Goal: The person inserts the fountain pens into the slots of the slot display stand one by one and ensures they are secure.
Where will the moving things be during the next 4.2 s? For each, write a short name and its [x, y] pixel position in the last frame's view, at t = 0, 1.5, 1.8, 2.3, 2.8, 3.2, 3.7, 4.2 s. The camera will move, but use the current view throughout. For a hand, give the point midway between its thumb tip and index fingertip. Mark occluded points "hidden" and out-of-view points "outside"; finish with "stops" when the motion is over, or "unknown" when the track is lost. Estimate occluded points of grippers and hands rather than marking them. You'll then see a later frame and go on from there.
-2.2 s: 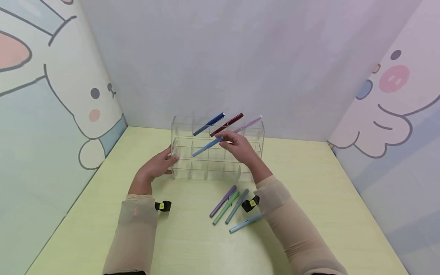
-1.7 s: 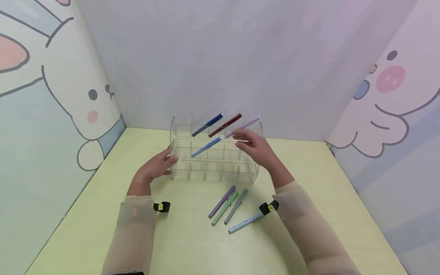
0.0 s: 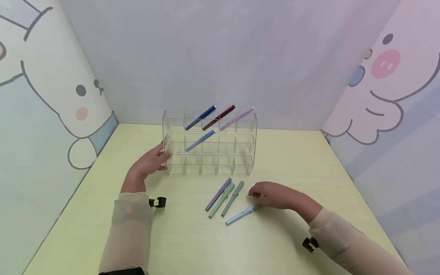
pale blue fountain pen: [243, 214] [247, 200] [243, 190] [240, 168] [242, 161] [242, 158] [239, 145] [235, 132]
right hand: [253, 204] [253, 193] [247, 181] [249, 158] [250, 149] [245, 143] [239, 129] [243, 118]

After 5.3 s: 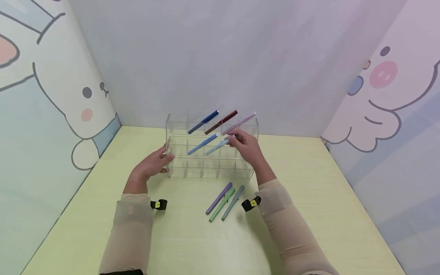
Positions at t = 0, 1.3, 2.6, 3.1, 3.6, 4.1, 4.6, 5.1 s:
gray-green fountain pen: [233, 202] [233, 202] [233, 202] [233, 202] [236, 203] [243, 194] [245, 183] [247, 163]
right hand: [228, 136] [254, 135] [243, 192] [243, 196] [250, 198] [251, 187] [250, 173] [256, 151]

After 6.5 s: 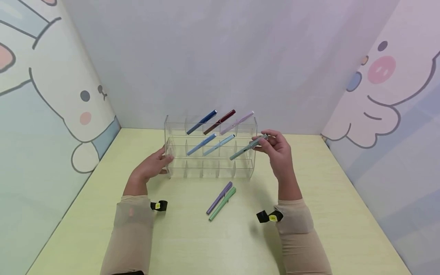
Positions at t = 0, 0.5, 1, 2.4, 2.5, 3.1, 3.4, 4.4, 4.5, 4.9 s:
gray-green fountain pen: [249, 147] [257, 138] [255, 133] [237, 144] stops
right hand: [263, 137] [273, 132] [269, 126] [247, 138] [246, 139] [257, 132] [266, 137] [232, 194] [233, 194] [236, 197]

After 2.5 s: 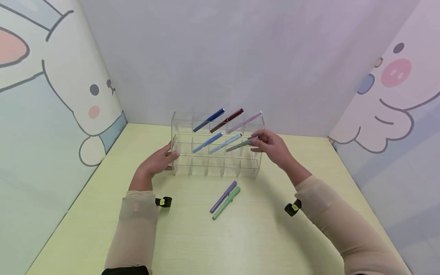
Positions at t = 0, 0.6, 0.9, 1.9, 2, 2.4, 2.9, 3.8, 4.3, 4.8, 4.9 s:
mint green fountain pen: [227, 203] [227, 203] [227, 203] [227, 203] [227, 204] [228, 204] [228, 204] [253, 181] [245, 169] [239, 161] [238, 161]
right hand: [253, 139] [265, 132] [274, 138] [237, 193] [238, 194] [241, 197] [240, 199] [251, 175] [254, 160] [249, 151] [247, 150]

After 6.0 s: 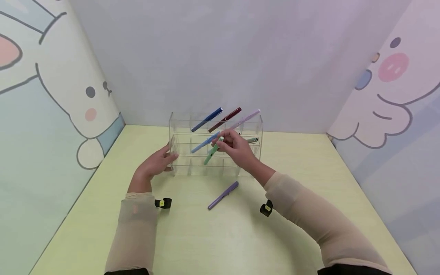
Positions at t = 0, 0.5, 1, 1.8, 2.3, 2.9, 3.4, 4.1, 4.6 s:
mint green fountain pen: [214, 150] [211, 160] [208, 164] stops
purple fountain pen: [223, 196] [223, 196] [223, 196] [223, 196] [223, 196] [223, 196] [222, 194] [231, 190] [244, 182]
right hand: [217, 141] [216, 154] [212, 160] [223, 152] [234, 174] [234, 184] [236, 191] [243, 187] [249, 179]

